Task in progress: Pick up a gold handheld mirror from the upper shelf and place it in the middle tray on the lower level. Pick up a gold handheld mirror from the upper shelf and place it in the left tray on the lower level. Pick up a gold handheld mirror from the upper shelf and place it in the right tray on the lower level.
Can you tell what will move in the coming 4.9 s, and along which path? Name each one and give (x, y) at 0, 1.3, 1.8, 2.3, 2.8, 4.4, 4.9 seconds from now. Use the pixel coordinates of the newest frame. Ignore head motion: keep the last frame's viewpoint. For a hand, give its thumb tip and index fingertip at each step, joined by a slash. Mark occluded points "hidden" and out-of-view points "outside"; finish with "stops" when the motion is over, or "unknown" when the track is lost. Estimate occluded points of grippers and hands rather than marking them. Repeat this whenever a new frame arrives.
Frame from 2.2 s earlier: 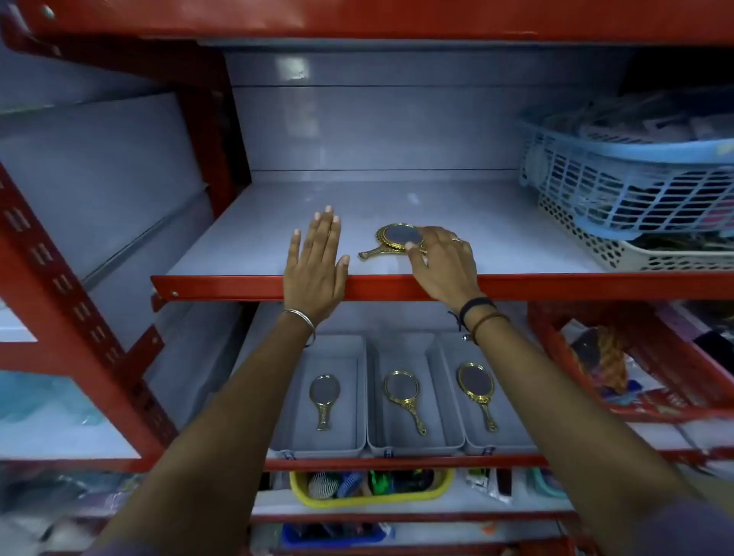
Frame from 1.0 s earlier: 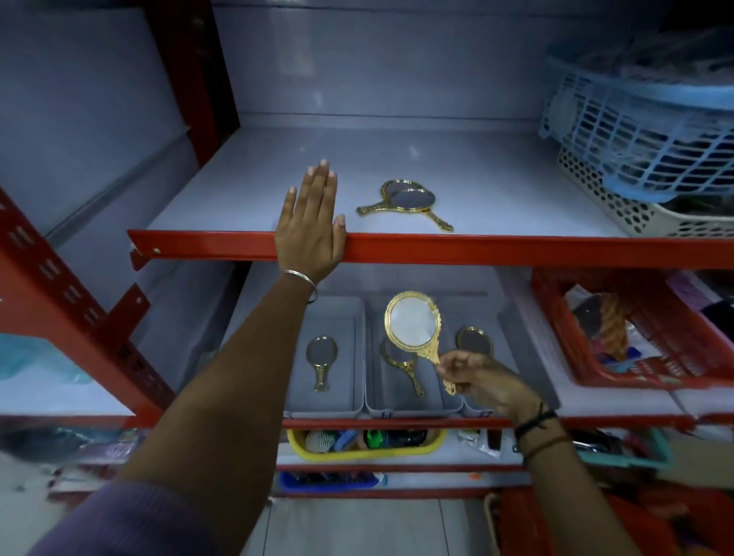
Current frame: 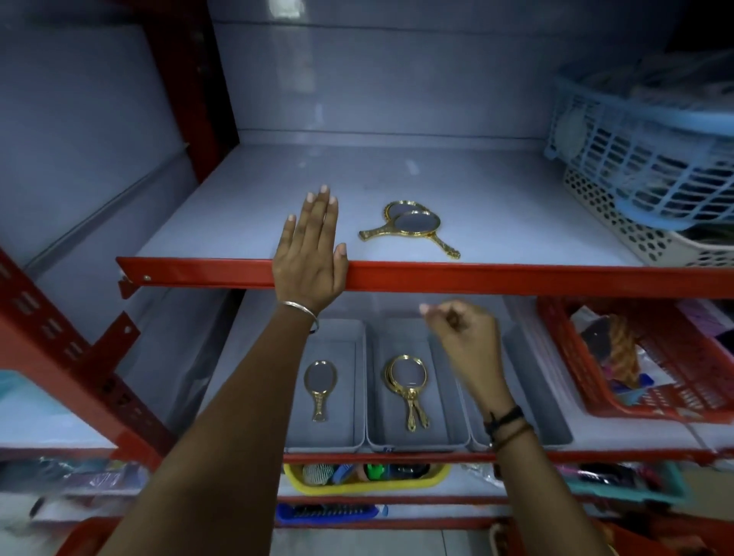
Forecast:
small gold hand mirror: (390, 221) (426, 194) (345, 366) (319, 376) stops
ornate oval gold hand mirror: (422, 226) (422, 226) (422, 226) (422, 226) (422, 226) (496, 336) (493, 374)
left hand: (338, 240)/(323, 196) (330, 237)/(317, 192) (311, 235)/(303, 192) (308, 236)/(297, 192) (303, 240)/(294, 197) (348, 226)/(331, 182) (346, 226)/(327, 183)
right hand: (422, 308)/(431, 330) (405, 216)/(401, 218) (349, 393)/(354, 394) (311, 402)/(318, 399) (337, 367)/(348, 375) (514, 382)/(524, 380) (494, 396)/(497, 398)

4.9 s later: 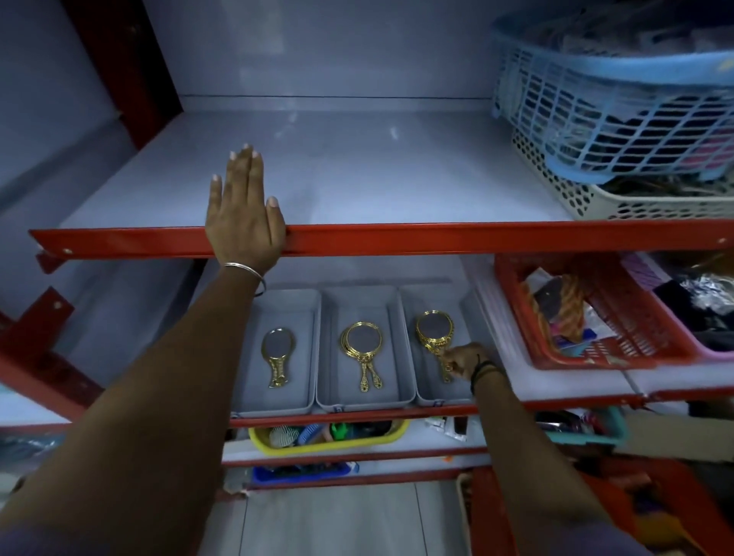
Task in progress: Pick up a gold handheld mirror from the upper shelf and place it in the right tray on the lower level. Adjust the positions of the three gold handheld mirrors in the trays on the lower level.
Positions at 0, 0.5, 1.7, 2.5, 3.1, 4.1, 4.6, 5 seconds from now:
left hand: (267, 194)/(247, 152) (269, 196)/(248, 154) (432, 330)/(416, 319) (431, 334)/(420, 329) (397, 311)/(397, 310) (360, 367)/(340, 345) (360, 369)/(334, 342) (388, 324)/(394, 320)
right hand: (439, 358)/(441, 360) (443, 363)/(447, 367) (451, 342)/(446, 330) (456, 347)/(446, 336) (460, 318)/(459, 321) (367, 361)/(370, 357) (364, 360)/(370, 355) (419, 332)/(416, 329)

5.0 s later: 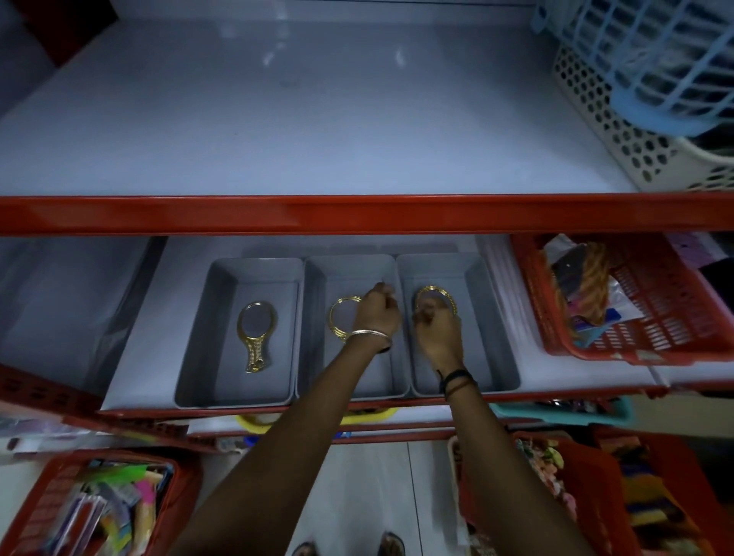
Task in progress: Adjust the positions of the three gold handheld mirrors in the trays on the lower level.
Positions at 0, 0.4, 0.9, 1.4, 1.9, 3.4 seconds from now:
ornate oval gold hand mirror: (436, 305) (440, 319) stops
left hand: (385, 306)/(393, 300) (444, 344)/(458, 354) (451, 347)/(445, 345) (435, 336)/(433, 324) (246, 328)/(252, 321) (244, 346)/(243, 330)
right hand: (422, 315)/(417, 310) (468, 343)/(468, 343) (467, 348)/(458, 352) (472, 332)/(467, 327) (294, 335)/(285, 334) (258, 350)/(268, 343)

